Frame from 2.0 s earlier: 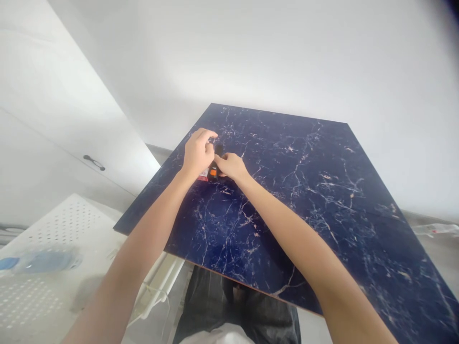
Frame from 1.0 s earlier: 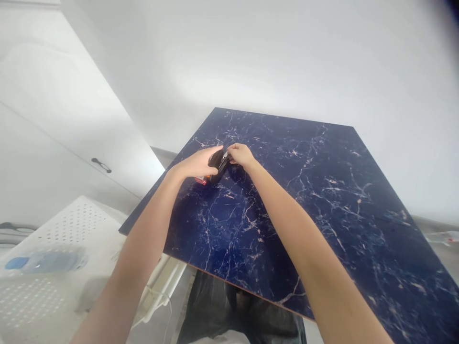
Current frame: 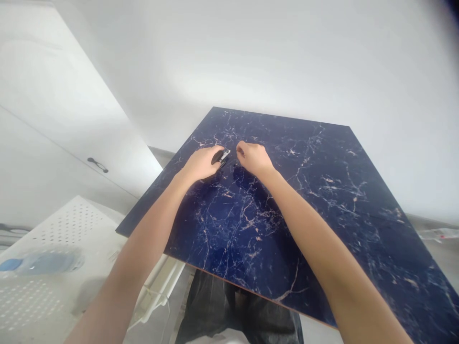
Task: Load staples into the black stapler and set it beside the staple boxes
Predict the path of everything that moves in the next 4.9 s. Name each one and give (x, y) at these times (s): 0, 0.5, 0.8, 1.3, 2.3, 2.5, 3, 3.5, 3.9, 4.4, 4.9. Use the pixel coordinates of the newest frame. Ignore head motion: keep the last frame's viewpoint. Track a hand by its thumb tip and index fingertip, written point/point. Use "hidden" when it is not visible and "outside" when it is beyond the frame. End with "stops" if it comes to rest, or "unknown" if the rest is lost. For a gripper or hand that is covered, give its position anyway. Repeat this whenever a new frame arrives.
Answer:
black stapler with orange tip: (219, 158) (218, 157) (217, 157) (221, 165) (235, 170) (225, 166) (226, 159) stops
red and white staple box: hidden hidden hidden hidden hidden (198, 158) (236, 173) (225, 172) stops
silver strip of staples: (239, 153) (223, 167) (223, 167) (223, 167) (223, 167) hidden hidden hidden hidden hidden hidden
left hand: (219, 164)/(225, 151) (218, 162)/(224, 150) (218, 161)/(223, 150) (215, 172)/(224, 146) unknown
right hand: (239, 153)/(235, 153) (231, 161)/(226, 156) (227, 165)/(221, 151) (235, 170)/(228, 159) (231, 162)/(236, 158) (222, 158)/(228, 154) (275, 176)/(272, 170) (278, 216)/(283, 187) (269, 226)/(270, 194) stops

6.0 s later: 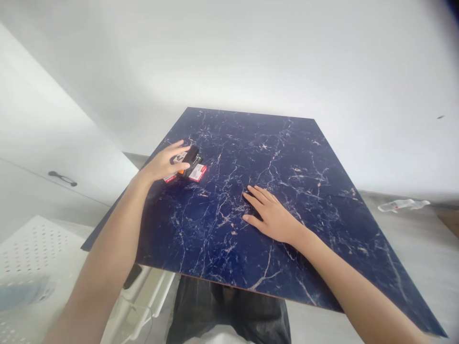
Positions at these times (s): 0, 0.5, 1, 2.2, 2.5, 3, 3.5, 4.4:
black stapler with orange tip: (189, 161) (197, 167) (231, 187) (237, 205) (238, 212) (236, 205) (242, 202) (240, 204)
small white box with picture: (179, 158) hidden hidden (229, 185) (228, 183) (229, 179) stops
red and white staple box: (170, 178) hidden hidden hidden hidden hidden hidden (202, 192)
red and white staple box: (197, 172) (208, 180) (231, 207) (241, 226) stops
silver strip of staples: hidden hidden hidden (226, 191) (219, 192) (219, 183) (239, 189) (258, 212)
left hand: (189, 164)/(190, 146) (199, 170)/(203, 152) (229, 193)/(239, 176) (231, 185)/(238, 185) (227, 194)/(224, 194) (230, 187)/(230, 186) (237, 193)/(241, 187) (242, 211)/(245, 197)
right hand: (245, 217)/(242, 194) (245, 217)/(242, 193) (250, 208)/(247, 202) (252, 214)/(247, 203) (254, 212)/(246, 209) (252, 212)/(245, 197) (264, 208)/(259, 195) (269, 214)/(262, 213)

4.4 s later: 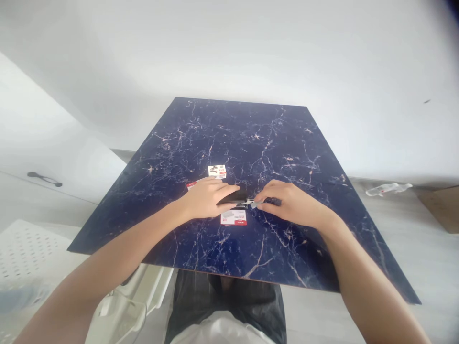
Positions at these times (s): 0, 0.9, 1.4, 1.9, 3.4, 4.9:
black stapler with orange tip: (232, 196) (233, 195) (233, 195) (227, 197) (235, 182) (243, 187)
left hand: (235, 203)/(237, 189) (234, 202)/(236, 189) (233, 202)/(236, 190) (218, 203)/(231, 183) (234, 196)/(233, 163) (188, 200)/(208, 185)
right hand: (261, 204)/(254, 204) (256, 203)/(255, 202) (257, 204)/(255, 206) (262, 201)/(277, 208) (243, 202)/(244, 193) (247, 197)/(247, 189)

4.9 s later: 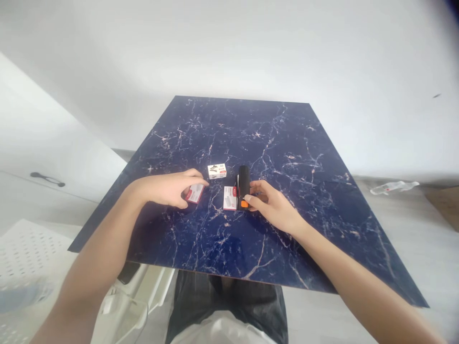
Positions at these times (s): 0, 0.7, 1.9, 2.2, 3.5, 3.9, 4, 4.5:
black stapler with orange tip: (243, 186) (243, 187) (244, 187) (244, 187) (346, 158) (351, 152) (350, 154) (348, 160)
small white box with picture: (217, 171) (217, 171) (230, 175) (230, 176) (324, 155) stops
red and white staple box: (194, 192) (230, 196) (230, 195) (230, 195) (328, 166) stops
red and white staple box: (230, 198) (230, 198) (230, 198) (229, 208) (327, 174) stops
left hand: (187, 200)/(207, 185) (229, 211)/(238, 187) (214, 186)/(230, 177) (218, 204)/(236, 180) (322, 179)/(328, 147) (320, 174)/(316, 146) (304, 172)/(306, 154) (236, 186)/(238, 171)
right hand: (247, 196)/(247, 189) (246, 196)/(247, 190) (246, 196)/(246, 189) (246, 197)/(246, 190) (342, 168)/(342, 155) (353, 155)/(369, 141) (335, 154)/(346, 138) (251, 196)/(253, 164)

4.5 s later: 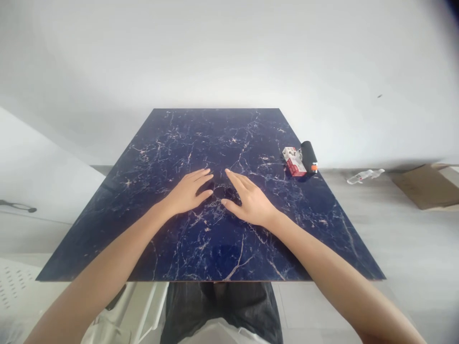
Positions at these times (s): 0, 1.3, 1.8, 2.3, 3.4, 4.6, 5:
black stapler with orange tip: (309, 158) (309, 158) (309, 158) (309, 158) (309, 157) (149, 173) (153, 173)
small white box with picture: (290, 154) (290, 154) (290, 154) (290, 154) (290, 154) (155, 164) (154, 163)
red and white staple box: (296, 165) (296, 165) (296, 165) (296, 165) (296, 165) (147, 173) (149, 173)
left hand: (214, 192)/(216, 177) (222, 206)/(226, 187) (222, 206)/(226, 187) (222, 206)/(225, 188) (215, 192)/(222, 184) (143, 183)/(148, 160) (147, 186)/(151, 161)
right hand: (226, 199)/(225, 169) (227, 202)/(220, 192) (227, 203)/(220, 191) (228, 203)/(221, 191) (303, 163)/(309, 161) (170, 167)/(164, 155) (174, 163)/(167, 159)

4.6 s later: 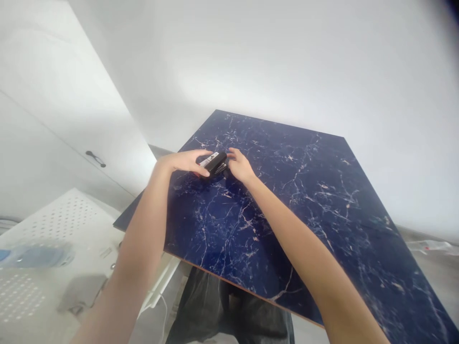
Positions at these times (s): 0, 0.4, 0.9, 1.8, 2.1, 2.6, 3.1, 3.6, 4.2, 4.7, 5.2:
black stapler with orange tip: (214, 164) (216, 165) (220, 165) (223, 158) (222, 159) (218, 161) (218, 161) (217, 157) (216, 151) (210, 158) (210, 158)
red and white staple box: (205, 162) (205, 163) (206, 163) hidden hidden (201, 169) (220, 168) (238, 167) (223, 168) stops
red and white staple box: (379, 214) (379, 214) (379, 214) (379, 214) (379, 214) (379, 214) (379, 214) (379, 214) (262, 184) (198, 167) (193, 179)
silver strip of staples: hidden hidden hidden (235, 169) (231, 169) (222, 169) stops
left hand: (208, 172)/(213, 152) (209, 175)/(214, 153) (210, 176)/(219, 161) (222, 165)/(217, 161) unknown
right hand: (230, 164)/(226, 151) (231, 161)/(225, 156) (242, 162)/(232, 161) (240, 169)/(235, 168) (235, 174)/(228, 167) (235, 164)/(232, 149) (257, 156)/(254, 154) (265, 178)/(261, 173) (218, 171)/(222, 162) (221, 171)/(222, 169) (223, 173)/(222, 162)

